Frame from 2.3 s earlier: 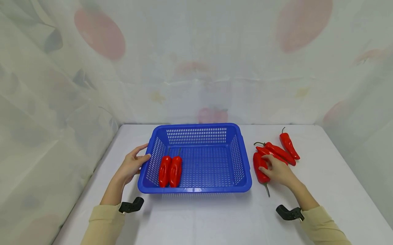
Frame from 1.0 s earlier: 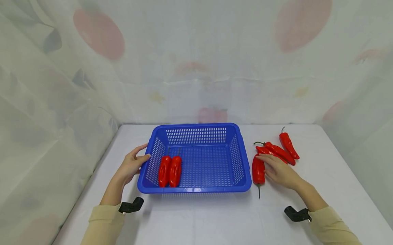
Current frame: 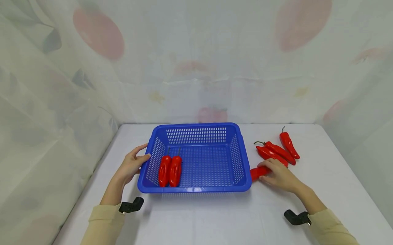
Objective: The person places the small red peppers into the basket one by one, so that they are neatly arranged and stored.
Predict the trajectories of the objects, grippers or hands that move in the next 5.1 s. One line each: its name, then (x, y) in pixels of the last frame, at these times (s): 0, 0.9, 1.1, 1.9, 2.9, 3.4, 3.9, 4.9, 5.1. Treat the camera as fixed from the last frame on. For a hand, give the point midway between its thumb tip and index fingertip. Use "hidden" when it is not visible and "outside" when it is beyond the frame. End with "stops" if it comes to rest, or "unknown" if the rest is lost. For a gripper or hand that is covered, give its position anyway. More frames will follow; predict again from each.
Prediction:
red pepper: (260, 172) (265, 172) (265, 173) (266, 172) (269, 161) (268, 151) (263, 142) (245, 135) (240, 135)
right hand: (256, 174) (262, 174) (262, 174) (262, 174) (266, 163) (266, 153) (262, 144) (241, 131) (237, 131)

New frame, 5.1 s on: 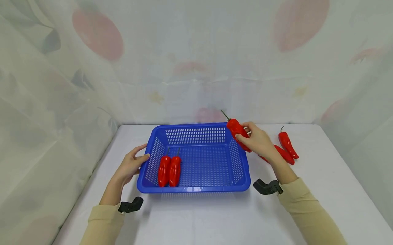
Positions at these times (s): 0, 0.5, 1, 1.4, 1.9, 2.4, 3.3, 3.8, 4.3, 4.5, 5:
red pepper: (239, 135) (228, 135) (219, 137) (212, 140) (204, 144) (198, 149) (192, 157) (189, 161) (188, 164) (188, 166) (186, 169)
right hand: (236, 132) (225, 131) (214, 131) (207, 132) (199, 138) (194, 143) (187, 148) (185, 152) (184, 156) (184, 157) (182, 160)

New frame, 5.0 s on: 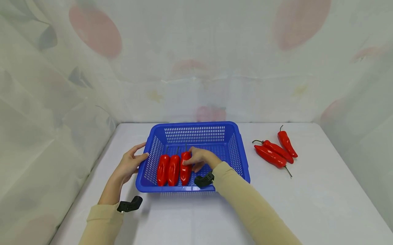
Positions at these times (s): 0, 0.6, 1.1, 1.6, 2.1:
right hand: (181, 159) (181, 161) (180, 161) (183, 155) (184, 148)

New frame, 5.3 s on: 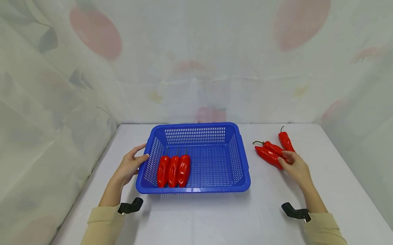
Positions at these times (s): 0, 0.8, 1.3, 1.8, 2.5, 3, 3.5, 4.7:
red pepper: (270, 157) (263, 160) (259, 162) stops
right hand: (278, 156) (265, 163) (259, 166) (261, 162) (258, 161) (256, 164) (256, 165) (260, 163)

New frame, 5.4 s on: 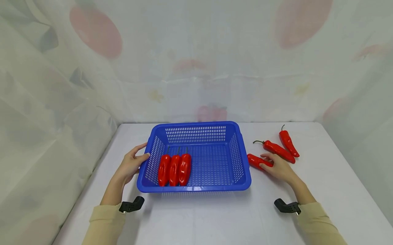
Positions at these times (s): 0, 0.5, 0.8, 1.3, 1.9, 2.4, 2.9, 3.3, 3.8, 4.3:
red pepper: (260, 162) (260, 161) (260, 161) (262, 157) (263, 148) (259, 141) (253, 138) (247, 137) (237, 136) (226, 139)
right hand: (258, 162) (258, 162) (259, 161) (261, 157) (263, 148) (258, 141) (251, 137) (244, 133) (233, 129) (222, 131)

